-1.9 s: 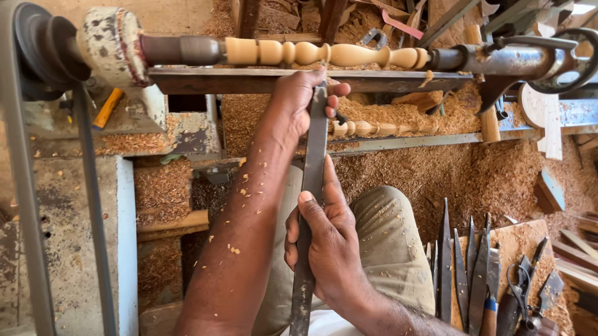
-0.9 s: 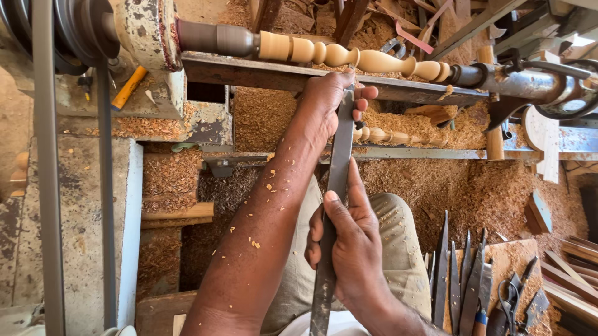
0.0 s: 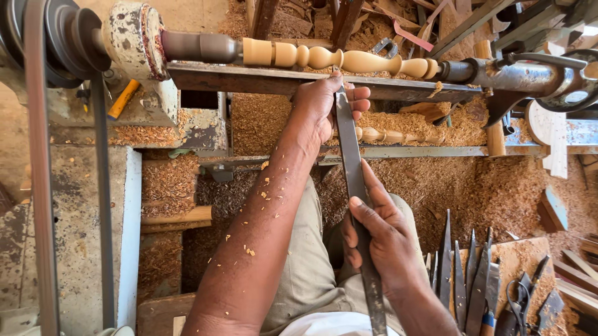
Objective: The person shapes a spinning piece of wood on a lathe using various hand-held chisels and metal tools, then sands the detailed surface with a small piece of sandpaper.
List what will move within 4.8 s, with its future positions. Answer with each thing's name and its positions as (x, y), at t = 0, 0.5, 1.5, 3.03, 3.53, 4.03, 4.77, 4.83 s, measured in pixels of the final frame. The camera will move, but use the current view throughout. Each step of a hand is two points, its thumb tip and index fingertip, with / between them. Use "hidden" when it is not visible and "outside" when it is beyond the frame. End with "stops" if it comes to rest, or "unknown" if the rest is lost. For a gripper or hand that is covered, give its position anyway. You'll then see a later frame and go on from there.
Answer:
long flat steel chisel: (357, 198) (373, 186) (344, 190) (418, 231) (449, 297) (453, 242) stops
wide tapered steel chisel: (478, 287) (478, 287) (478, 287) (478, 287) (478, 287) (478, 287) (505, 295) (510, 293)
left hand: (336, 71)/(352, 83) (326, 73)/(343, 86) (318, 74)/(331, 87) (292, 69)/(291, 69) unknown
right hand: (355, 203)/(362, 164) (387, 190)/(375, 152) (365, 196)/(360, 159) (434, 245)/(428, 221) (449, 329)/(450, 326) (430, 298)/(432, 307) (425, 251)/(423, 256) (431, 251)/(427, 259)

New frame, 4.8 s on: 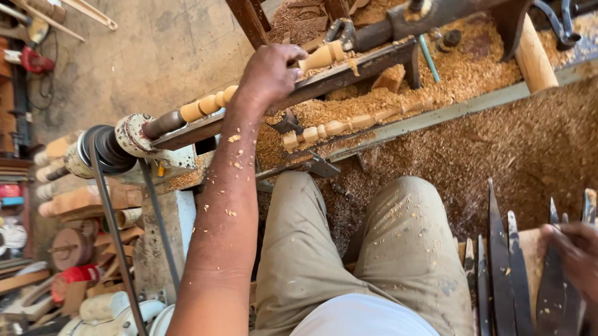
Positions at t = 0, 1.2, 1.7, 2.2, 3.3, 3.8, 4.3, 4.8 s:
wide tapered steel chisel: (551, 280) (303, 123) (293, 101) (292, 106) (257, 132) (239, 131) (220, 152) (219, 146)
left hand: (302, 74)/(306, 62) (266, 89)/(291, 90) (262, 84)/(285, 90) (259, 86)/(283, 92) (244, 96)/(265, 101) (242, 96)/(262, 100) (243, 102)/(261, 105) (244, 103)/(263, 106)
right hand: (545, 226)/(545, 237) (334, 141)/(325, 129) (322, 118)/(318, 115) (319, 120)/(316, 117) (279, 135)/(281, 126) (255, 139)/(257, 126) (225, 154)/(236, 133) (222, 148)/(232, 131)

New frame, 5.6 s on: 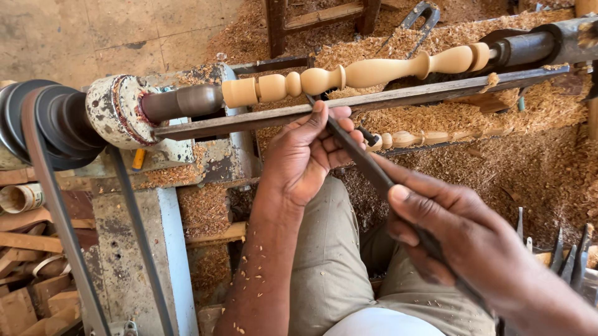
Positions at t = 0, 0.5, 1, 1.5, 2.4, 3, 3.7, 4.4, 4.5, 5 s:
wide tapered steel chisel: (392, 194) (407, 172) (418, 142) (411, 152) (372, 212) (376, 217) (324, 235) (330, 234) (331, 234) (404, 209)
left hand: (315, 106)/(342, 112) (316, 103)/(342, 112) (320, 99)/(339, 111) (326, 99)/(340, 115) (327, 109)/(344, 117) (340, 106)/(355, 109) (335, 104)/(358, 115) (334, 101)/(358, 112) (334, 101)/(358, 112) (341, 109)/(364, 115)
right hand: (398, 194)/(371, 158) (412, 199)/(401, 146) (425, 168)/(404, 119) (421, 175)/(405, 139) (363, 243)/(354, 186) (349, 252)/(348, 189) (288, 268)/(320, 192) (294, 272)/(322, 192) (294, 271)/(322, 190) (403, 246)/(406, 182)

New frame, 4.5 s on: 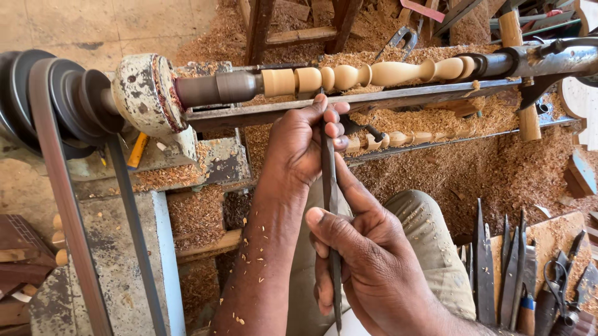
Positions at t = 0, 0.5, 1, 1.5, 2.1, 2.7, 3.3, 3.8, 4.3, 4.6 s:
wide tapered steel chisel: (331, 205) (386, 181) (393, 153) (393, 145) (372, 171) (375, 216) (431, 245) (438, 249) (405, 216) (370, 176)
left hand: (319, 93)/(340, 104) (328, 99)/(345, 106) (317, 97)/(337, 105) (314, 96)/(332, 106) (310, 97)/(320, 108) (287, 69)/(286, 63) (299, 73)/(300, 55) (306, 73)/(307, 59) (394, 151)/(397, 159) (343, 103)/(353, 115)
right hand: (320, 223)/(328, 158) (391, 210)/(387, 158) (406, 186)/(396, 131) (401, 171)/(392, 120) (371, 196)/(370, 153) (376, 245)/(383, 195) (427, 268)/(441, 240) (434, 269)/(445, 241) (417, 237)/(395, 225) (373, 201)/(383, 167)

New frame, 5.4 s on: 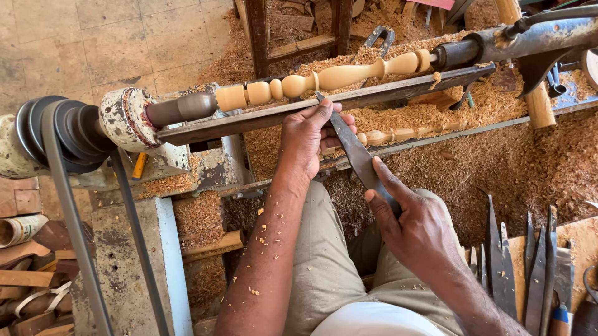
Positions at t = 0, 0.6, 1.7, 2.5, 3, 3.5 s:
wide tapered steel chisel: (366, 171) (387, 165) (489, 272) (442, 293) (430, 293) (440, 303)
left hand: (327, 101)/(340, 107) (363, 106)/(371, 111) (280, 76)/(289, 68) (168, 28)/(187, 48) (323, 180)/(323, 184) (366, 221)/(362, 224)
right hand: (369, 196)/(380, 160) (400, 188)/(404, 158) (474, 264)/(482, 232) (428, 276)/(435, 246) (415, 278)/(415, 257) (416, 282)/(412, 264)

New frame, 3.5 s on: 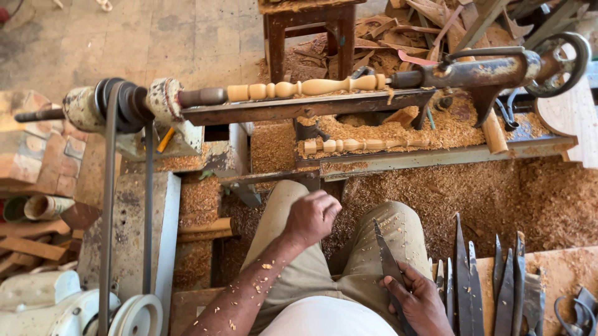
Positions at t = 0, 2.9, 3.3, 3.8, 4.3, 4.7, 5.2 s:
wide tapered steel chisel: (392, 273) hidden (518, 322) stops
small piece of sandpaper: hidden outside (421, 217) (358, 145) (356, 102) stops
right hand: (385, 278)/(385, 266) outside (432, 223)/(426, 203) (357, 177)/(372, 149) (334, 136)/(362, 109) (336, 147)/(365, 109) (340, 155)/(365, 109)

